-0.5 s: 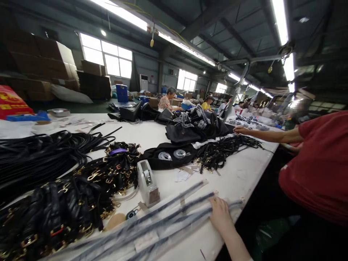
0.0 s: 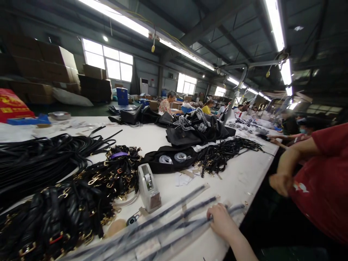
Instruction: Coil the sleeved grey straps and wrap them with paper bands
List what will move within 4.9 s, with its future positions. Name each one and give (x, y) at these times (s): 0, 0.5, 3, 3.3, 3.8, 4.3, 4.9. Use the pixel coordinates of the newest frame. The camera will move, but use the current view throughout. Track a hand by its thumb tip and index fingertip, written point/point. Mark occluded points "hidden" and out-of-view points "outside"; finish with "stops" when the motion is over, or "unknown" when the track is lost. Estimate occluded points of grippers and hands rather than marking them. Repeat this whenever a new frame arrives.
bunch of sleeved grey straps: (152, 231) outside (164, 230) stops
right hand: (216, 222)/(209, 219) (214, 232)/(200, 218) (234, 246)/(231, 237) outside outside outside outside

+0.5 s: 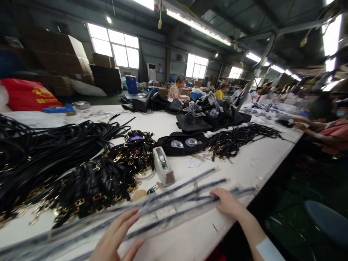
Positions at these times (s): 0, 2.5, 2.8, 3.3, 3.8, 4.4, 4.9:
bunch of sleeved grey straps: (130, 220) (178, 201) stops
left hand: (138, 241)/(141, 218) outside outside outside outside outside outside
right hand: (222, 207)/(209, 195) (242, 218)/(239, 211) outside outside outside outside outside

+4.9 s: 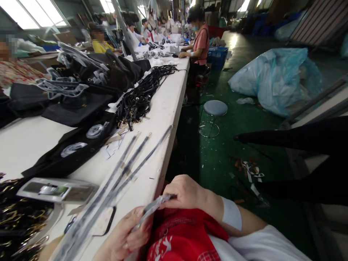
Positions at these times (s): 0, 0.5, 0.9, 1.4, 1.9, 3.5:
single sleeved grey strap: (152, 208) (145, 189) (161, 190) (124, 193) (113, 191) (85, 226)
left hand: (142, 213)/(140, 231) (133, 175)/(135, 174) (155, 197)/(157, 216) (96, 195)/(107, 211) (77, 202)/(79, 216) (4, 240)/(31, 216)
right hand: (160, 206)/(167, 199) (163, 202)/(164, 206) (172, 188)/(167, 186) (148, 190)/(150, 188) (154, 185)/(157, 187) (130, 246)/(149, 260)

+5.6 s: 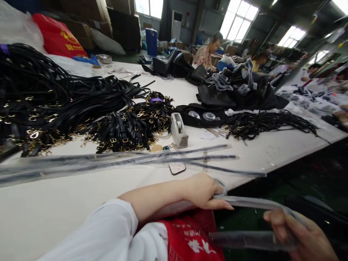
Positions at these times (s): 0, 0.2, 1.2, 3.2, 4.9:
single sleeved grey strap: (228, 199) (228, 199) (219, 176) (217, 188) hidden
left hand: (233, 207)/(212, 198) (228, 182)/(220, 211) (229, 188)/(223, 184) (213, 163)/(221, 192) unknown
right hand: (276, 208)/(269, 215) (241, 206)/(236, 193) (221, 229)/(206, 234) unknown

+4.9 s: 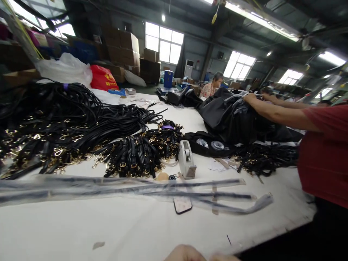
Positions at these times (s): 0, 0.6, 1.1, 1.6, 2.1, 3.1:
white paper band: hidden hidden (184, 176) (191, 203) outside outside

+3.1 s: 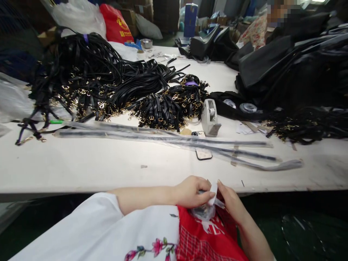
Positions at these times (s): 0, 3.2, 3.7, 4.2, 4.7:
single sleeved grey strap: (204, 208) hidden (208, 172) (208, 158) (204, 154)
white paper band: (214, 194) hidden (208, 175) (209, 160) (204, 157)
piece of clear tape: hidden (219, 133) (224, 141) (214, 160) (206, 161)
left hand: (216, 196)/(204, 201) (209, 177)/(210, 179) (213, 169)/(213, 168) (211, 157)/(212, 153) (206, 151)/(207, 151)
right hand: (217, 182)/(212, 192) (218, 130)/(219, 136) (223, 135)/(224, 140) (213, 161)/(217, 170) (205, 162)/(206, 165)

